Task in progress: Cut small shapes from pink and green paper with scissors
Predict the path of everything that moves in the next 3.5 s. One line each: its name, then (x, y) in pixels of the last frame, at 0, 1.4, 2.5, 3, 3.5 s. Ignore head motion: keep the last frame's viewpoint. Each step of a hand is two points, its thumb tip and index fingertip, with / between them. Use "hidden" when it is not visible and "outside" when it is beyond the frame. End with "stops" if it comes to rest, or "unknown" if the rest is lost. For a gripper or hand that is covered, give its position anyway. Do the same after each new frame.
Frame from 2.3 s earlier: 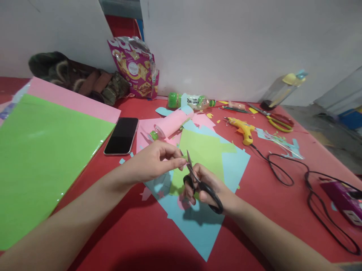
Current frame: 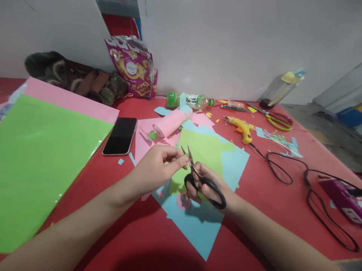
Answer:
black-handled scissors: (199, 180) (197, 180) (196, 179) (209, 163) (210, 165)
small pink paper piece: (188, 160) (190, 162) (189, 160) (194, 175) (192, 179)
left hand: (190, 158)/(187, 170) (191, 157)/(190, 170) (189, 156)/(186, 168) (194, 172)/(190, 183) (192, 174)/(182, 185)
right hand: (204, 187)/(200, 179) (200, 191)/(200, 181) (198, 188)/(202, 182) (197, 172)/(209, 167) (194, 175)/(210, 166)

